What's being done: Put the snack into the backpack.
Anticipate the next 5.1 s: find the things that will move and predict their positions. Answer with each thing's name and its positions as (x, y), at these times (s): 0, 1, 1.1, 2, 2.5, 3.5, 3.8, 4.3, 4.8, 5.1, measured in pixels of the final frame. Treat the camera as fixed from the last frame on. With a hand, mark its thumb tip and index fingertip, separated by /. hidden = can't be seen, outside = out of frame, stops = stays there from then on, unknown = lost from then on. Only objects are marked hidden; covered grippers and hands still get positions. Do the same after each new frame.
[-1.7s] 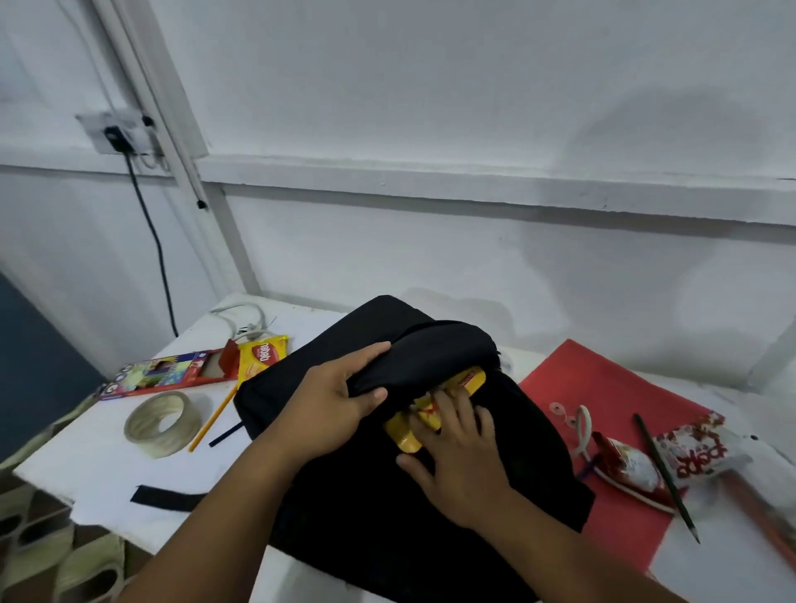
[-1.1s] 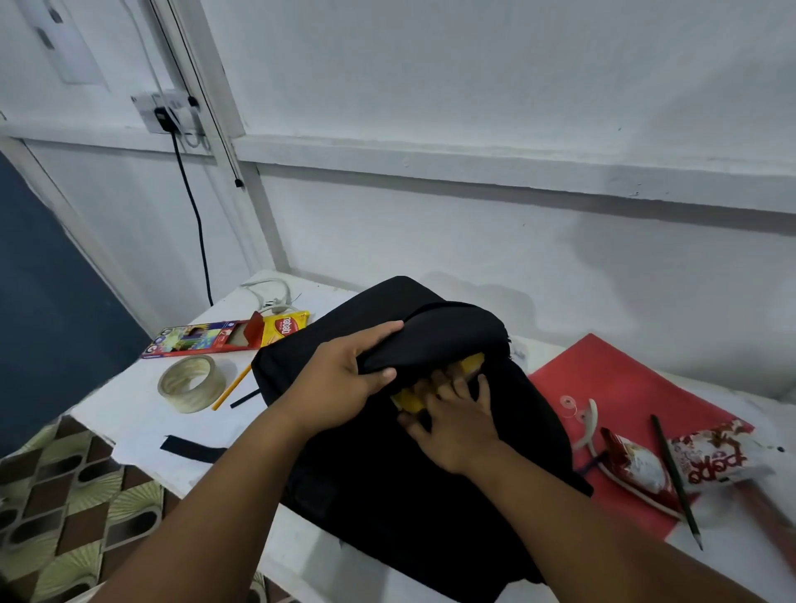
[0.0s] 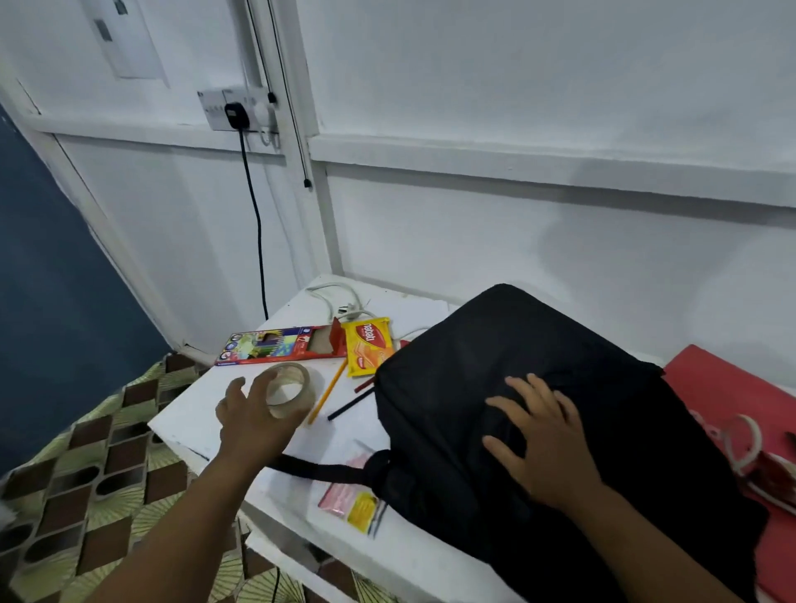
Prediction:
black backpack: (547, 435) (547, 435) (547, 435) (524, 440) (521, 446) (520, 443) (520, 445) (500, 439) (499, 447) (499, 447)
roll of clear tape: (287, 389) (446, 382) (487, 400) (721, 444) (727, 468) (546, 462) (521, 450) hidden hidden hidden
left hand: (311, 404)/(279, 380) (450, 416)/(437, 383) (487, 425)/(473, 378) (535, 445)/(551, 427) (547, 460)/(530, 407) (526, 392)/(526, 347) (521, 394)/(522, 348) (573, 452)/(551, 395) (465, 320)/(468, 305) (438, 315)/(441, 301)
right hand: (489, 438)/(489, 406) (490, 428)/(510, 374) (494, 437)/(516, 371) (707, 480)/(687, 418) (717, 471)/(685, 419) (524, 488)/(542, 431) (523, 480)/(506, 448) (630, 404)/(619, 389) (550, 303)/(542, 289) (493, 310)/(497, 290)

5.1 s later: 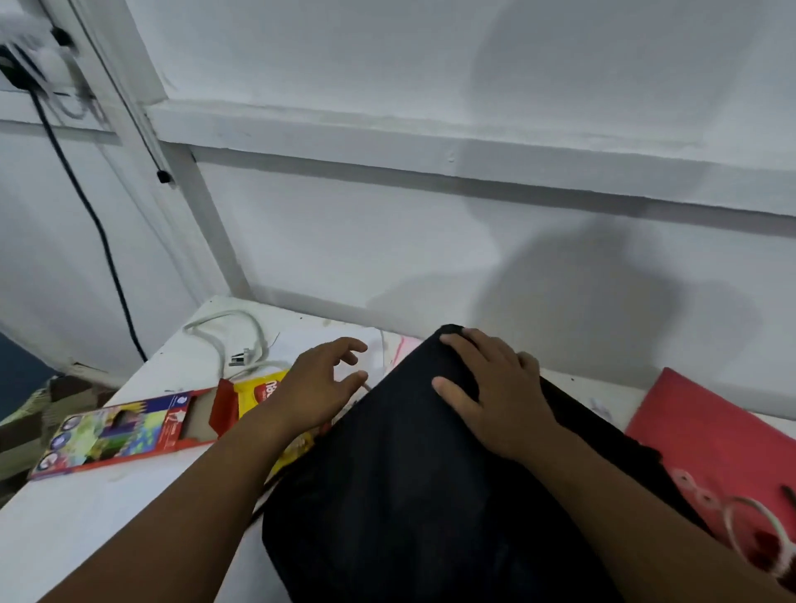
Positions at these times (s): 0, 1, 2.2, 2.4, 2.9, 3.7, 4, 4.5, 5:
black backpack: (454, 497) (476, 519) (436, 500) (436, 506) (457, 512) (452, 509) (460, 512) (477, 525) (482, 530)
pink wet wipes pack: (403, 352) (400, 315) outside outside outside outside outside (593, 529) (566, 477)
left hand: (365, 372)/(368, 349) (382, 348)/(389, 300) outside outside outside/(554, 561) (509, 584)/(525, 490) (500, 548)/(520, 469) (524, 538)/(570, 472) (535, 523)/(590, 459)
right hand: (439, 378)/(442, 337) (448, 389)/(453, 343) outside outside outside outside outside/(708, 588) (571, 522)/(601, 468) (539, 459)/(559, 436)

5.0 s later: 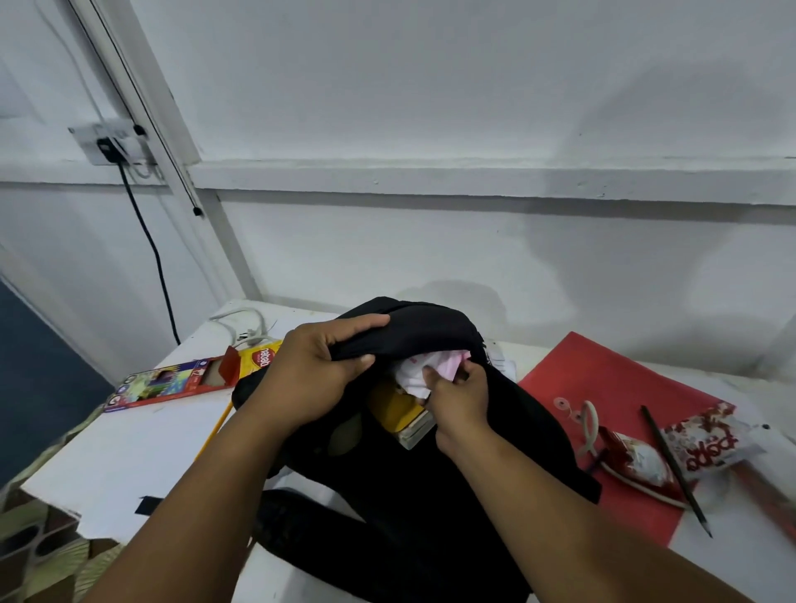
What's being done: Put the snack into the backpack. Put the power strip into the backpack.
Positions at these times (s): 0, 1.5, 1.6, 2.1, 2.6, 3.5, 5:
black backpack: (410, 448) (401, 444) (403, 445) (396, 441) (391, 436) (392, 456) (405, 444)
white power strip with cord: (771, 463) (771, 463) (771, 463) (771, 463) (771, 463) outside (794, 366)
left hand: (366, 359)/(387, 317) (367, 354)/(382, 321) (368, 362)/(381, 330) (434, 469)/(423, 396) (451, 484)/(432, 417) (670, 517)/(647, 470) outside
right hand: (424, 369)/(446, 360) (392, 393)/(397, 373) (404, 405)/(407, 380) (520, 481)/(525, 435) (576, 502)/(549, 447) outside outside

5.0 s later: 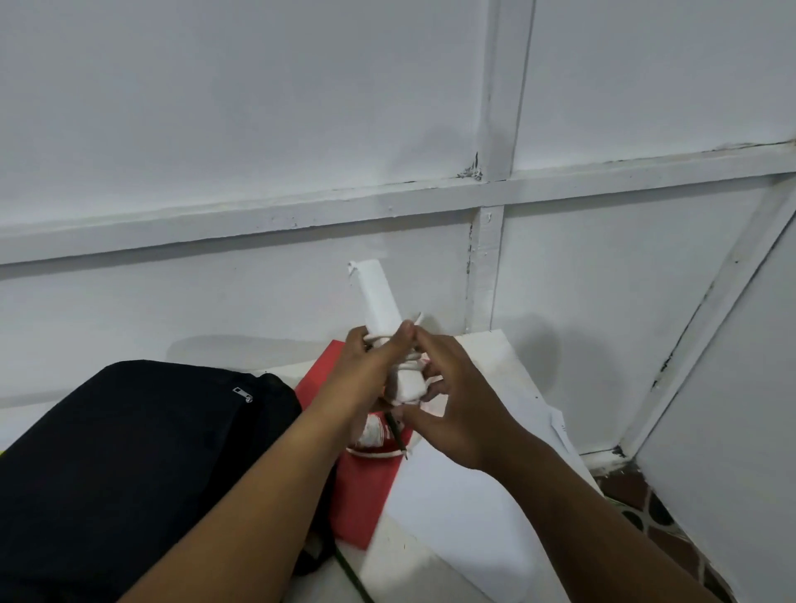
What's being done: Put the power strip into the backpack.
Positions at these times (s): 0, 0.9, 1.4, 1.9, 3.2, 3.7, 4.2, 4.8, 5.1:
white power strip with cord: (388, 329) (58, 395) outside outside outside outside outside (70, 512) (55, 521)
small red and white snack packet: (371, 430) (371, 430) (366, 432) hidden (367, 450) stops
dark green pencil: (396, 433) (396, 433) (396, 433) (385, 405) hidden hidden hidden hidden hidden
left hand: (414, 320)/(402, 331) (152, 379)/(217, 386) (70, 384)/(160, 390) (10, 386)/(102, 389) outside/(77, 391) outside/(41, 390) (82, 431)/(89, 447) (156, 479)/(132, 446) (188, 434)/(188, 378)
right hand: (399, 408)/(407, 327) (377, 427)/(394, 387) (366, 466)/(366, 426) (352, 452)/(349, 446) (321, 413)/(307, 410) (256, 369)/(256, 347) (232, 335)/(218, 319) (246, 402)/(229, 399) (280, 470)/(296, 457)

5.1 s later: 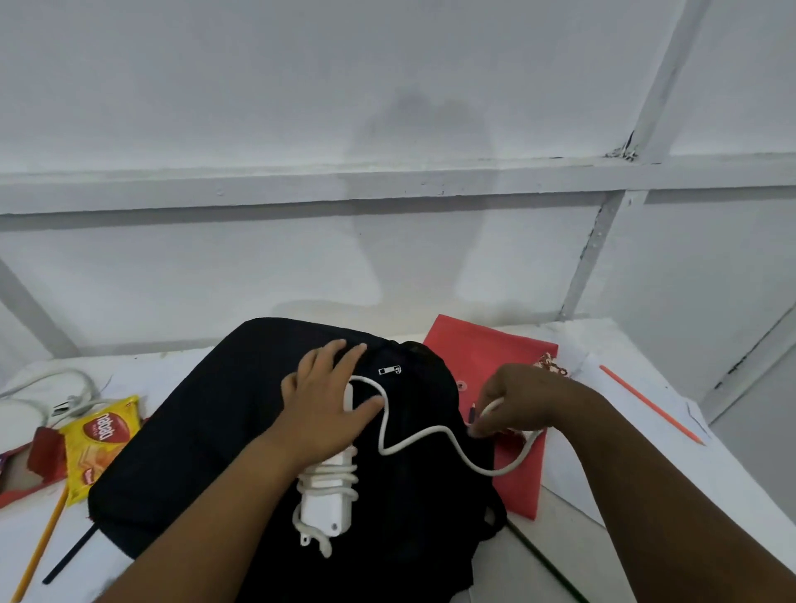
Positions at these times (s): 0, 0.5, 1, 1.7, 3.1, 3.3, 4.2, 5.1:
black backpack: (298, 460) (288, 451) (278, 469) (280, 458) (323, 461) stops
white power strip with cord: (328, 466) (370, 435) (370, 435) (336, 461) (327, 474) (339, 467) (346, 458) (314, 442)
left hand: (382, 393)/(365, 338) (406, 369)/(396, 343) (382, 381)/(367, 383) (373, 375)/(362, 380) (157, 383)/(169, 365) (139, 384)/(139, 370) (130, 371)/(121, 386) (81, 252)/(93, 271)
right hand: (471, 436)/(479, 426) (449, 377)/(442, 383) (417, 393)/(421, 397) (401, 265)/(399, 290) (334, 337)/(347, 350) (330, 337)/(325, 327) (335, 308)/(322, 299) (359, 254)/(357, 252)

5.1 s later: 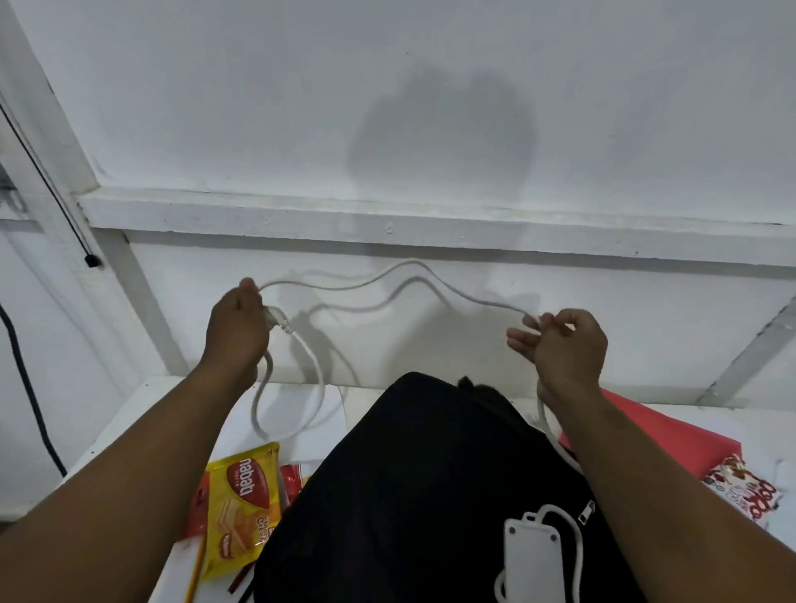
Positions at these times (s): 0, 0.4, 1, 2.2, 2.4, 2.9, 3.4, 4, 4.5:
white power strip with cord: (535, 574) (542, 601) outside outside outside outside (535, 567) (549, 579) (447, 595)
left hand: (251, 287)/(263, 310) (295, 249)/(316, 285) (446, 481)/(379, 457) outside outside outside (553, 579)/(502, 579) outside/(516, 586) outside
right hand: (549, 321)/(554, 321) (581, 333)/(583, 329) (621, 542)/(613, 510) outside/(543, 553) outside/(490, 557) outside outside/(550, 580) outside/(601, 577) outside

